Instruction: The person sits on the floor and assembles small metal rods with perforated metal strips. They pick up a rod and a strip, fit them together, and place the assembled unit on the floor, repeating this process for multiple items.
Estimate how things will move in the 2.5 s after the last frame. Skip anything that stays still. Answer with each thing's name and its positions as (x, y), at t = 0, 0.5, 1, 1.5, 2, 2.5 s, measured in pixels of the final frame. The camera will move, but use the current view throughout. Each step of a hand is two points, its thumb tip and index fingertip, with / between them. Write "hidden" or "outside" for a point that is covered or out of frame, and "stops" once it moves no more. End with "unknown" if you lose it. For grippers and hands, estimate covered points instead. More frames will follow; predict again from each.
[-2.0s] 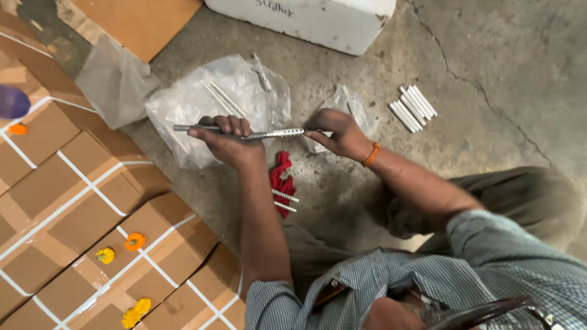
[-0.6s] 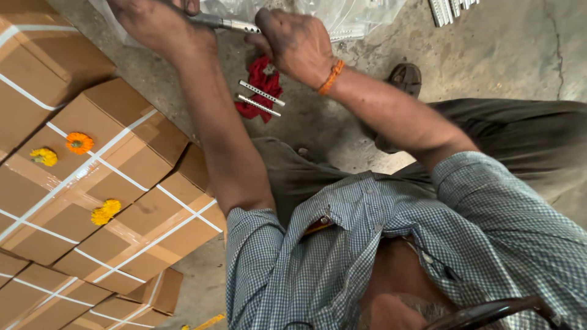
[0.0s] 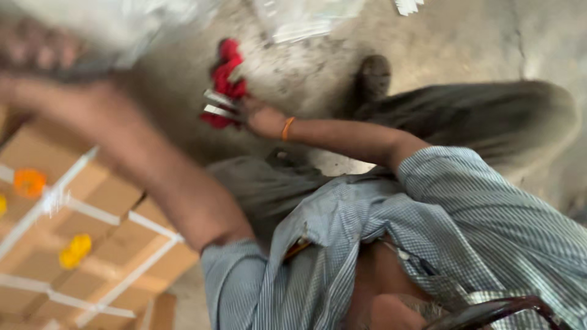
dark steel rod: (50, 72) (138, 47) outside (247, 7) (134, 14) (122, 14)
perforated silver metal tube: hidden hidden outside outside outside (270, 6)
left hand: outside/(9, 47) (75, 14)/(108, 6) (260, 4)/(261, 1) (256, 12)/(254, 2) (55, 0)/outside (36, 17)/outside
right hand: (231, 120)/(225, 105) outside outside outside outside (268, 10)/(269, 6)

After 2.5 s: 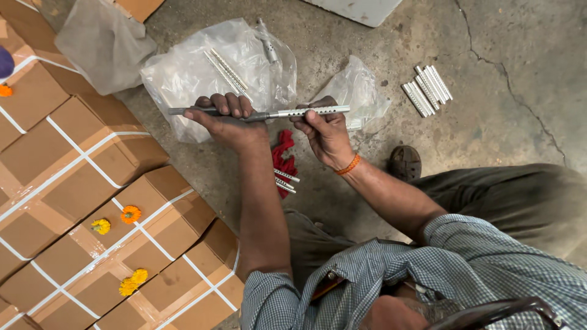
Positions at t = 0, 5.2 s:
dark steel rod: (225, 114) (212, 294)
perforated silver metal tube: (314, 111) (255, 162)
left hand: (183, 114)/(208, 104) (186, 294)/(199, 304)
right hand: (312, 113)/(313, 111) (326, 117)/(321, 109)

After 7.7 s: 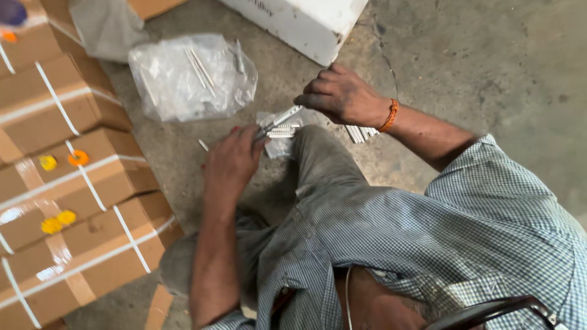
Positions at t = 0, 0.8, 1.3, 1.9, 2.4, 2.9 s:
dark steel rod: (248, 142) (262, 146) (192, 140) (158, 137) stops
perforated silver metal tube: (288, 115) (292, 125) (277, 142) (259, 163) (250, 146) (241, 140)
left hand: (263, 139)/(252, 128) (281, 141)/(269, 142) (162, 121)/(185, 125) (112, 134)/(139, 125) (115, 138)/(140, 126) (118, 136)/(145, 121)
right hand: (315, 105)/(299, 101) (306, 127)/(311, 108) unknown

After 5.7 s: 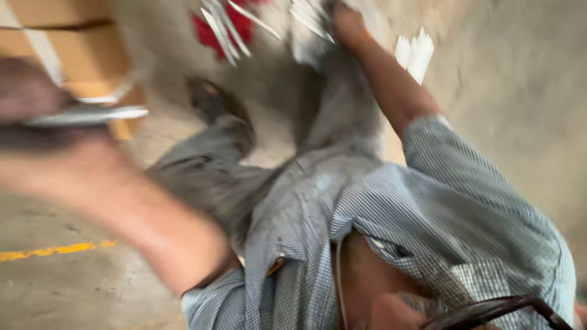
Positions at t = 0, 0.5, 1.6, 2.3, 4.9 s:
dark steel rod: (32, 124) (67, 23) (182, 18) (280, 3) (254, 35)
perforated silver metal tube: hidden (246, 50) outside outside hidden
left hand: outside/(14, 113) outside outside (287, 9)/outside (256, 18)/(267, 40)

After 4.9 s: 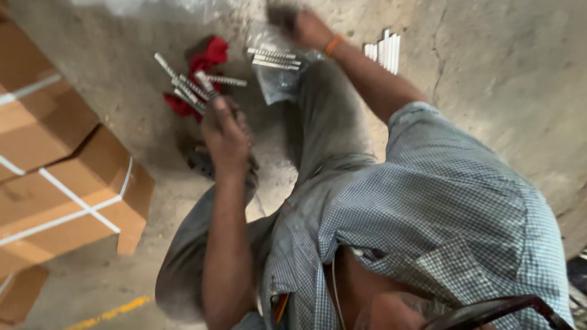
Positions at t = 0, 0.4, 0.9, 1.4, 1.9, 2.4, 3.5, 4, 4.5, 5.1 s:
dark steel rod: (223, 115) (230, 119) (177, 133) (141, 176) (138, 184) (139, 214) (102, 302) (130, 276) (189, 218) (260, 152)
perforated silver metal tube: hidden (267, 57) (297, 63) (284, 151) (273, 159) (255, 151) (244, 100) hidden hidden hidden
perforated silver metal tube: hidden hidden hidden hidden hidden hidden hidden hidden (271, 52) (324, 120)
left hand: (219, 102)/(236, 112) (227, 108)/(240, 115) (119, 132)/(162, 110) (51, 214)/(100, 164) (49, 225)/(97, 174) (70, 254)/(128, 198) outside/(124, 266) (91, 312)/(121, 261) (197, 217)/(186, 201) (277, 150)/(263, 138)
right hand: (273, 38)/(274, 27) (267, 59)/(266, 50) (304, 84)/(296, 75) (298, 160)/(294, 146) (293, 164)/(290, 156) (272, 164)/(265, 157) (233, 110)/(230, 93) unknown

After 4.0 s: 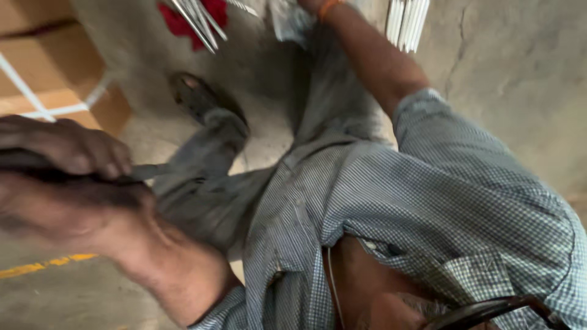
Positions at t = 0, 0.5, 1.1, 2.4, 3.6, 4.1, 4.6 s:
dark steel rod: (50, 167) (150, 113) (255, 75) (253, 84) (115, 77) (129, 71) (126, 72)
perforated silver metal tube: hidden outside (339, 49) outside (281, 100) (279, 95) (267, 84)
left hand: outside/(44, 150) (159, 111)/(148, 91) (276, 76)/(262, 58) (278, 71)/(268, 72) (24, 79)/(74, 42) (30, 75)/(84, 36) (29, 72)/(87, 27)

